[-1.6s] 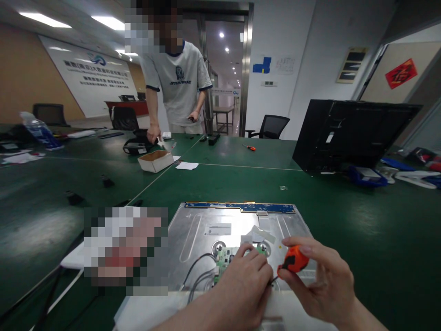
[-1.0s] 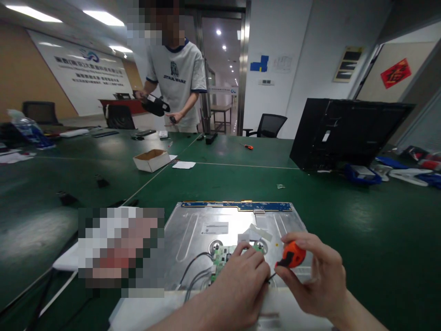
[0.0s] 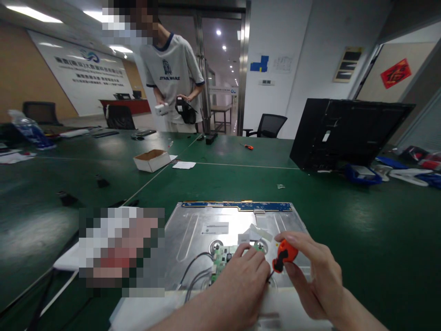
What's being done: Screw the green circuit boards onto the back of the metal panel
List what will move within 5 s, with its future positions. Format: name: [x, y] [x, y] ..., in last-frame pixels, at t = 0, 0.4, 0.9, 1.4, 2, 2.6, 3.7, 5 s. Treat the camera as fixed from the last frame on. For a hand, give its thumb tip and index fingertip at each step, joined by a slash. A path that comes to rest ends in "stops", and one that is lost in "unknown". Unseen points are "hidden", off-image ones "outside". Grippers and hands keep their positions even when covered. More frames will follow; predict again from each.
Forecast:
orange and black screwdriver: [283, 255] [284, 257] [286, 256] [289, 260] [292, 257] [288, 256] [283, 256] [285, 257]
right hand: [293, 266]/[287, 242] [289, 263]/[285, 243] [288, 261]/[284, 241] [285, 266]/[294, 247] [288, 264]/[296, 247] [284, 263]/[291, 249] [289, 264]/[285, 249] [291, 267]/[290, 249]

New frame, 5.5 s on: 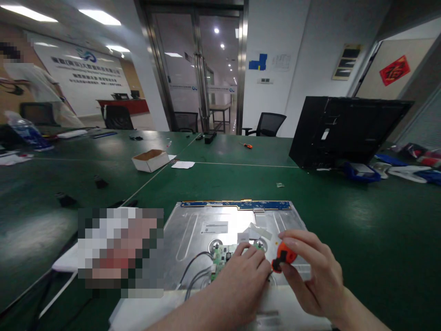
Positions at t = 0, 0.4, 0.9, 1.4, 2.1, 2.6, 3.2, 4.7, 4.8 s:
left hand: [265, 289]/[274, 275] [266, 283]/[271, 277] [265, 285]/[272, 275] [266, 283]/[274, 273] [267, 280]/[269, 272] [268, 281]/[271, 273] [268, 281]/[272, 273] [265, 284]/[273, 275] [265, 283]/[273, 274]
right hand: [290, 262]/[285, 247] [284, 265]/[298, 247] [291, 265]/[284, 241] [293, 263]/[281, 240] [292, 263]/[281, 242] [288, 265]/[291, 245] [289, 265]/[292, 248] [289, 263]/[287, 244] [291, 262]/[285, 242]

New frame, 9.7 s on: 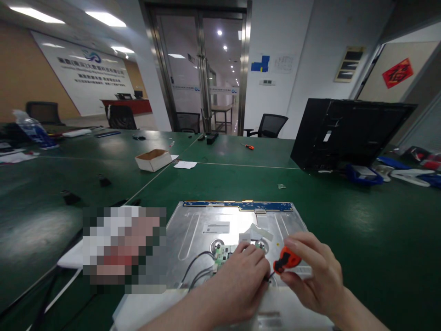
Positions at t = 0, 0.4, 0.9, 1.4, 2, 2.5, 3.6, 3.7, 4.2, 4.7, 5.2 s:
orange and black screwdriver: [285, 259] [284, 258] [284, 258] [284, 260] [283, 260] [284, 265] [285, 264] [284, 262] [285, 263] [287, 264] [291, 267]

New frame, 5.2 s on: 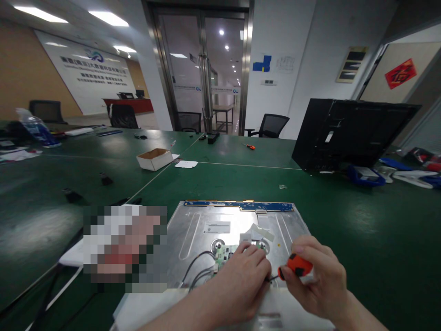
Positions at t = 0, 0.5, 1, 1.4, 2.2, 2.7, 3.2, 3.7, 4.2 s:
orange and black screwdriver: [293, 268] [290, 259] stops
right hand: [290, 264]/[291, 253] [295, 267]/[291, 247] [298, 266]/[286, 243] [289, 269]/[285, 251] [299, 269]/[288, 246] [295, 271]/[287, 246] [287, 269]/[284, 249] [286, 265]/[287, 248] [286, 263]/[286, 246]

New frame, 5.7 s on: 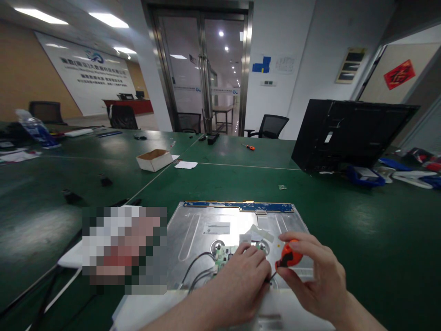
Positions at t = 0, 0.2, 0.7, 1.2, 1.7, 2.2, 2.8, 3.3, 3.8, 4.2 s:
orange and black screwdriver: [287, 257] [290, 258] [283, 254] [282, 251] [291, 258] [284, 253] [275, 247] [292, 257] [285, 252] [291, 256]
right hand: [288, 263]/[289, 249] [287, 262]/[296, 246] [289, 264]/[290, 241] [291, 258]/[285, 237] [286, 264]/[296, 244] [287, 262]/[289, 239] [292, 257]/[279, 237] [288, 261]/[300, 247] [287, 261]/[292, 240] [287, 261]/[295, 242]

